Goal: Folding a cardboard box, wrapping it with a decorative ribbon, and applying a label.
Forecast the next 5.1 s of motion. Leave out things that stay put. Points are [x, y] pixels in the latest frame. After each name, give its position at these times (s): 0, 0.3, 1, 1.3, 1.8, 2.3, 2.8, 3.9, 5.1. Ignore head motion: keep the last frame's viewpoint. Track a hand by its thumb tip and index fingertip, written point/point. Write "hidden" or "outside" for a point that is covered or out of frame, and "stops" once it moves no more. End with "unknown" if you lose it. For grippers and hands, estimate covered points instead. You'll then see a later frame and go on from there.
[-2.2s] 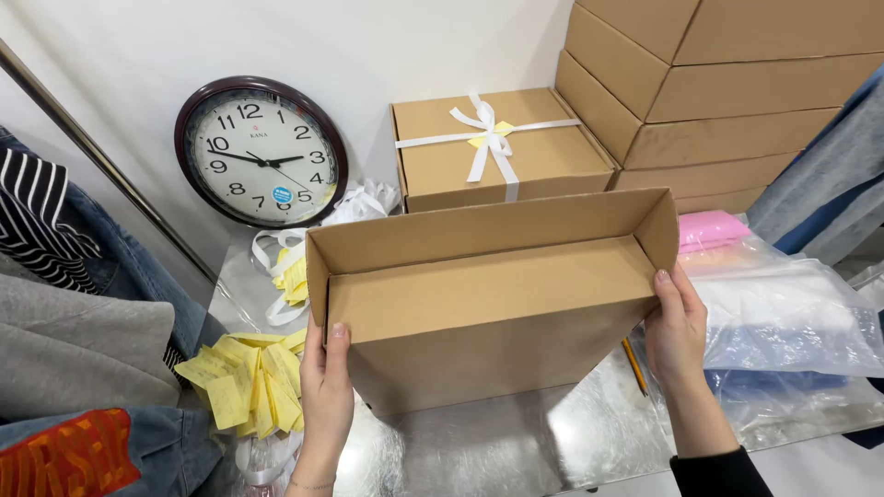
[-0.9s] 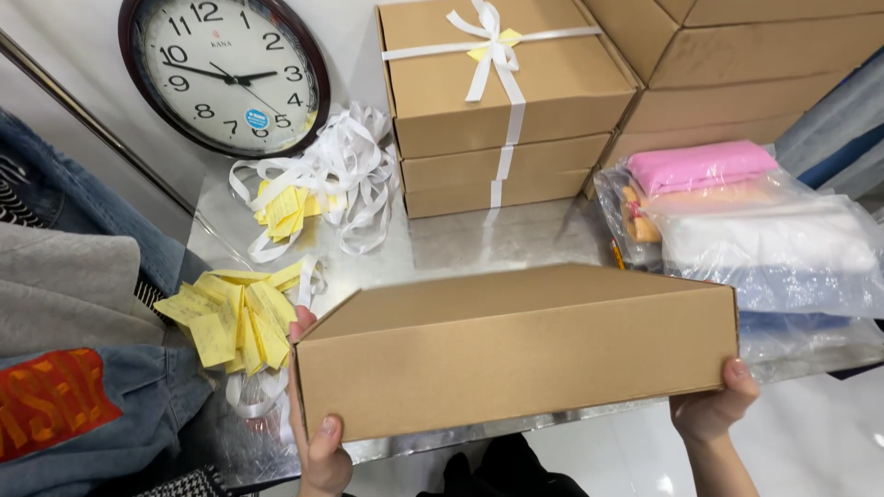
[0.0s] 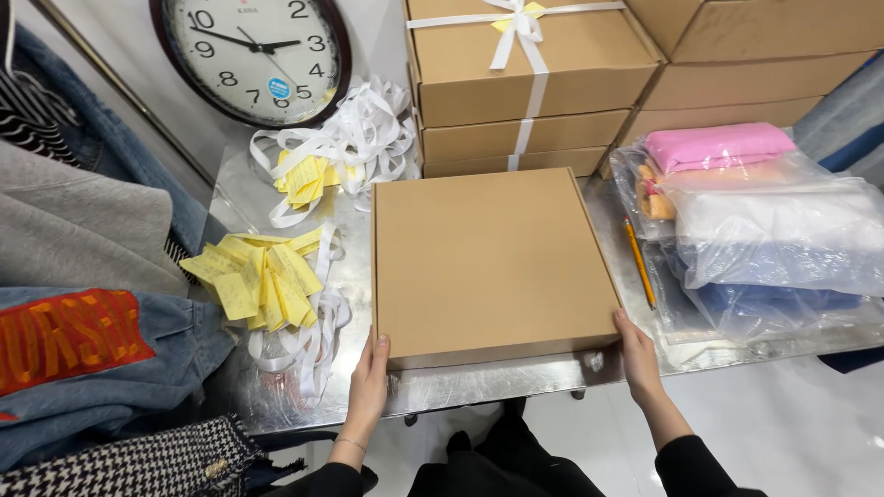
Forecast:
long white ribbon: hidden hidden hidden hidden hidden hidden hidden [360, 195] [547, 318]
left hand: [383, 338]/[376, 325] [381, 340]/[377, 325] [381, 342]/[378, 324] [382, 341]/[377, 327] [381, 341]/[379, 324] [382, 342]/[379, 326] [374, 312]/[367, 303] [364, 205]/[358, 204] [401, 329]/[409, 327]
right hand: [617, 317]/[615, 311] [620, 317]/[607, 328] [621, 318]/[611, 336] [621, 317]/[611, 335] [613, 308]/[625, 279] [520, 273]/[516, 252] [511, 252]/[503, 234] [482, 178]/[472, 173] [601, 255]/[598, 248]

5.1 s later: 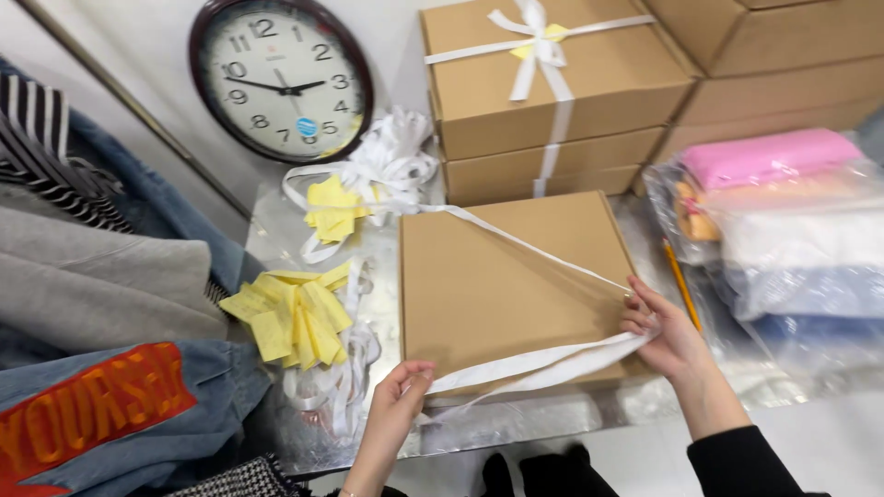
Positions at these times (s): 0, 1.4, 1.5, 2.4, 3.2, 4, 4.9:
long white ribbon: [580, 359] outside outside outside outside outside hidden
left hand: [428, 373]/[436, 369] outside outside outside outside outside unknown
right hand: [636, 288]/[632, 279] outside outside outside outside outside unknown

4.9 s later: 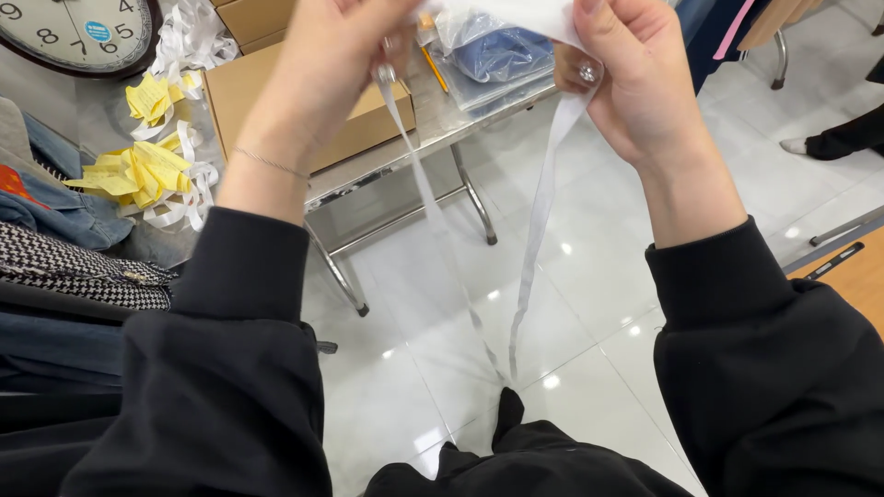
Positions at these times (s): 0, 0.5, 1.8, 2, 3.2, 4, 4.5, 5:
plain brown cardboard box: [325, 117] [325, 117] [325, 117] [325, 117] [325, 117] [332, 109] [310, 35] [322, 99]
long white ribbon: [497, 14] [508, 12] [315, 107] [310, 105] [348, 143] [352, 145] [412, 93] [444, 124]
left hand: outside/[379, 15] outside/[397, 12] [172, 153]/[184, 165] [175, 133]/[181, 145] [233, 173]/[245, 175] [232, 146]/[236, 144] [203, 117]/[205, 106] [243, 165]/[245, 153]
right hand: outside/[596, 49] [588, 9]/[609, 67] [433, 48]/[457, 55] [419, 58]/[427, 67] [421, 87]/[417, 89] [435, 101]/[436, 97] [406, 16]/outside [432, 83]/[403, 68]

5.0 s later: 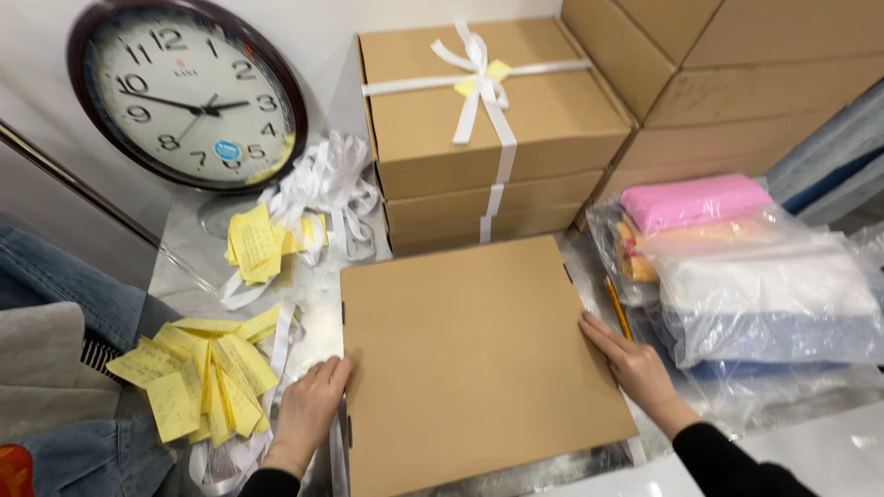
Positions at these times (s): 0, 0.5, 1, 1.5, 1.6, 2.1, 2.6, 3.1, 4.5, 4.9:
long white ribbon: [633, 442] [302, 440] [607, 311] [465, 322] [484, 313] [503, 318] [513, 348] [487, 361] [466, 330] [487, 345]
left hand: [333, 382]/[342, 371] [281, 390]/[292, 389] [278, 368]/[289, 355] [493, 296]/[496, 282] [516, 303]/[519, 285] [523, 312]/[524, 341] [447, 269]/[454, 249] [238, 418]/[241, 396] outside [478, 364]/[462, 368]
right hand: [615, 350]/[585, 324] [616, 328]/[620, 334] [625, 306]/[622, 291] [459, 365]/[454, 319] [467, 325]/[463, 305] [507, 297]/[490, 319] [538, 315]/[518, 332] [677, 259]/[666, 285] [591, 216]/[584, 203] [513, 331]/[511, 317]

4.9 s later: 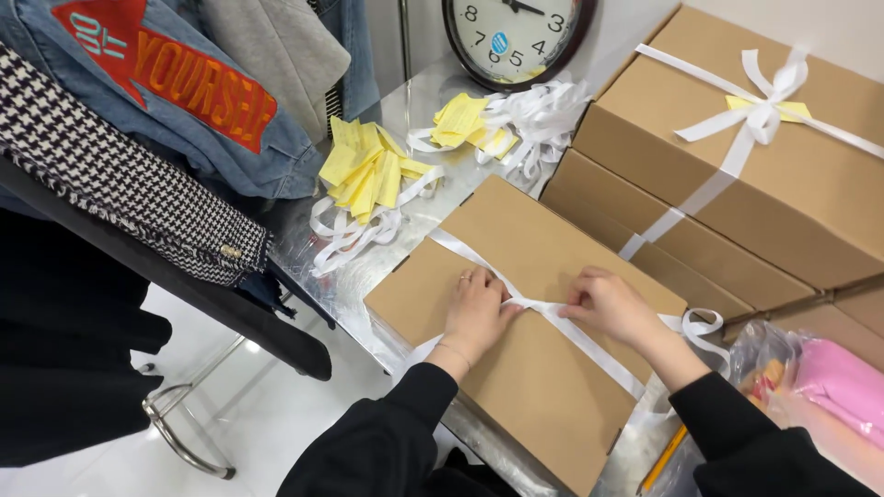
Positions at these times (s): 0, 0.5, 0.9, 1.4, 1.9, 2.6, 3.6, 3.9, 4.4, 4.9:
plain brown cardboard box: [525, 324] [525, 324] [525, 324] [525, 324] [525, 324] [525, 324] [521, 321] [512, 336] [474, 372] [463, 364]
long white ribbon: [536, 305] [544, 296] [531, 304] [528, 309] [535, 296] [522, 314] [524, 318] [510, 334] [474, 371] [472, 404]
left hand: [516, 309]/[502, 300] [532, 292]/[532, 302] [514, 318]/[516, 327] [508, 316]/[511, 327] [468, 362]/[476, 379] [436, 393]/[441, 405] [435, 402]/[439, 412] [406, 411]/[407, 397] [339, 417]/[341, 419] [299, 378]/[306, 386]
right hand: [565, 315]/[575, 307] [571, 285]/[569, 289] [558, 269]/[557, 269] [568, 274]/[571, 271] [579, 231]/[583, 236] [605, 225]/[602, 228] [580, 244]/[576, 246] [577, 269]/[571, 276] [576, 339]/[552, 343] [610, 365]/[571, 337]

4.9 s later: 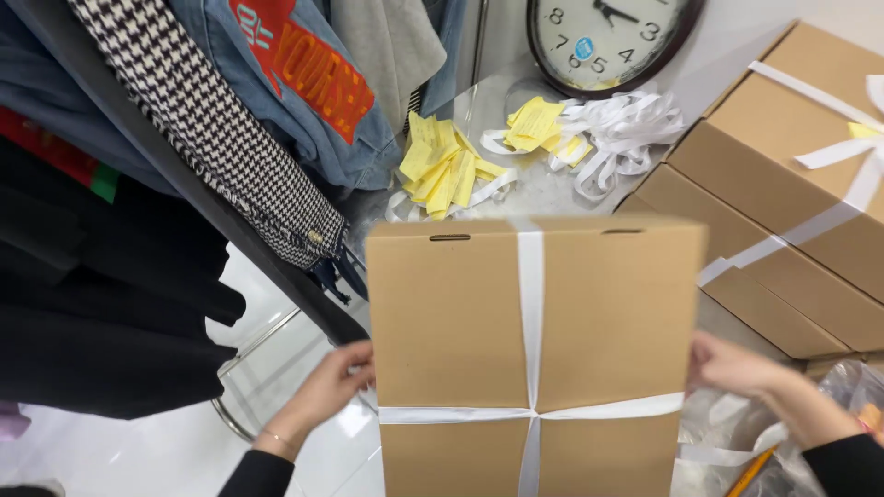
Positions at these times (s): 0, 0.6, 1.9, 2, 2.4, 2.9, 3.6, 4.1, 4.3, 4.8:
plain brown cardboard box: [532, 373] [571, 353] [554, 353] stops
long white ribbon: [533, 413] [561, 346] [553, 355] [555, 358] [554, 375] [584, 358] [584, 336] [532, 292] [538, 294] [538, 313]
left hand: [374, 370]/[383, 378] [419, 317]/[444, 316] [276, 303]/[274, 291] [268, 289]/[273, 263] [660, 266]/[707, 239] [658, 320]/[634, 339] [486, 317]/[476, 344] [452, 252]/[472, 258] [507, 273]/[512, 285] [512, 311]/[503, 315]
right hand: [681, 390]/[639, 357] [684, 372]/[667, 313] [733, 349]/[739, 342] [736, 348]/[740, 342] [577, 323]/[591, 274] [787, 370]/[737, 352] [805, 352]/[739, 332] [478, 296]/[488, 296] [520, 295]/[518, 290] [552, 305]/[554, 292]

